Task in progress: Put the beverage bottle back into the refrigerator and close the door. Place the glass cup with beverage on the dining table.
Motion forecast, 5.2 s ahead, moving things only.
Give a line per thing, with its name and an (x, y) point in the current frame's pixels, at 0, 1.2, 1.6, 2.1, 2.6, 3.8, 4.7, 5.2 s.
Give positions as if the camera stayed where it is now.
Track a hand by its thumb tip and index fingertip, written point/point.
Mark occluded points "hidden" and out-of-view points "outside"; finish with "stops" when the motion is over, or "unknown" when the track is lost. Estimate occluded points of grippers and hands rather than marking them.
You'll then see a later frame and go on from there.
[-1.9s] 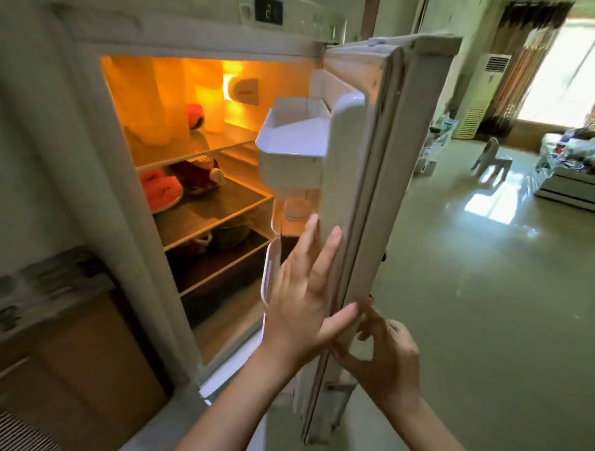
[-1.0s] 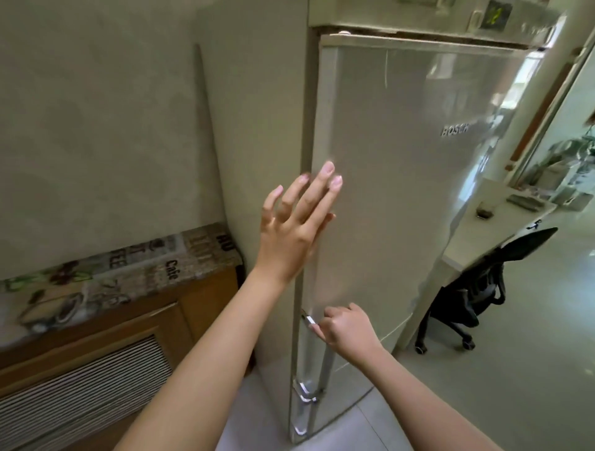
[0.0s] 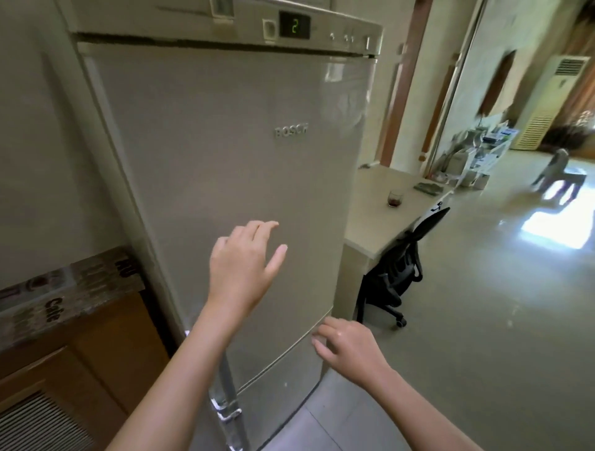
small glass cup with dark red drink: (395, 198) (395, 198) (395, 198) (395, 198) (395, 198) (393, 197) (417, 192) (499, 232)
left hand: (282, 244)/(271, 226) (513, 238)/(502, 230) (484, 209)/(475, 208) (450, 187)/(442, 187) (418, 176)/(411, 179) (394, 187)/(387, 190) (435, 193)/(426, 200) (548, 255)/(544, 265)
right hand: (314, 340)/(316, 341) (556, 258)/(554, 252) (519, 218)/(516, 216) (479, 186)/(473, 186) (440, 174)/(436, 173) (399, 199)/(386, 192) (426, 195)/(409, 188) (513, 236)/(493, 233)

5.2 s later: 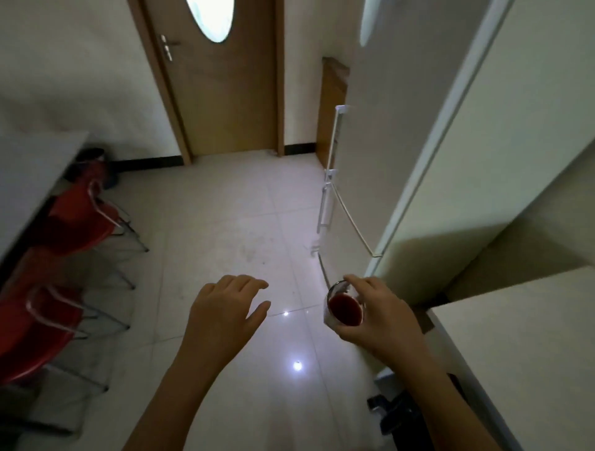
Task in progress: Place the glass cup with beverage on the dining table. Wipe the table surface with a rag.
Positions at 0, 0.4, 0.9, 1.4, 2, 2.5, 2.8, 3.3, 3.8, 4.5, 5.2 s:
small glass cup with dark red drink: (344, 306) (211, 253) (111, 212) outside outside outside outside outside hidden hidden hidden
left hand: (265, 305)/(262, 291) (145, 287)/(142, 284) (51, 250)/(52, 254) outside outside outside outside outside outside (16, 331)/(25, 356) (280, 407)/(302, 424)
right hand: (326, 322)/(342, 278) (197, 273)/(200, 237) (110, 226)/(96, 204) outside outside outside outside outside outside outside outside

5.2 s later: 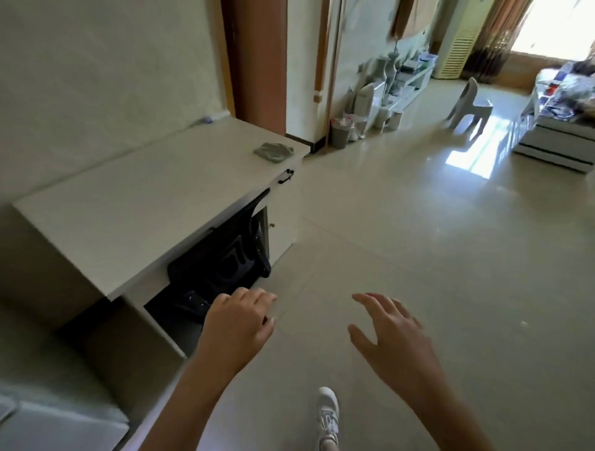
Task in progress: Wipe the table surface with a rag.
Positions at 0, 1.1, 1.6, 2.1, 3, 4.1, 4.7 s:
gray-green rag: (274, 152) (274, 152) (274, 152) (276, 149) (214, 184) (220, 182) (253, 163)
left hand: (271, 324)/(268, 306) (238, 175)/(235, 166) (235, 155)/(230, 158) (234, 169)/(228, 165) (182, 214)/(169, 205) (174, 211)/(159, 208) (216, 188)/(205, 182)
right hand: (349, 327)/(352, 299) (281, 143)/(279, 136) (265, 150)/(266, 147) (270, 155)/(266, 156) (202, 185)/(199, 178) (210, 184)/(206, 181) (245, 160)/(241, 160)

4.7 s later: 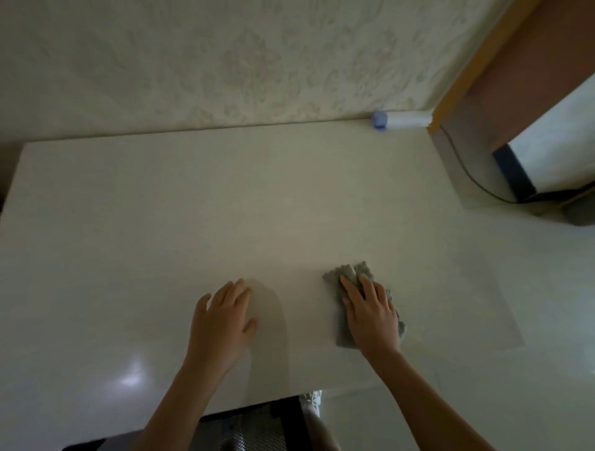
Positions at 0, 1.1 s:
gray-green rag: (363, 305) (454, 303)
left hand: (248, 334)/(243, 301) (327, 311)/(313, 286)
right hand: (348, 298)/(347, 282) (425, 295)/(434, 267)

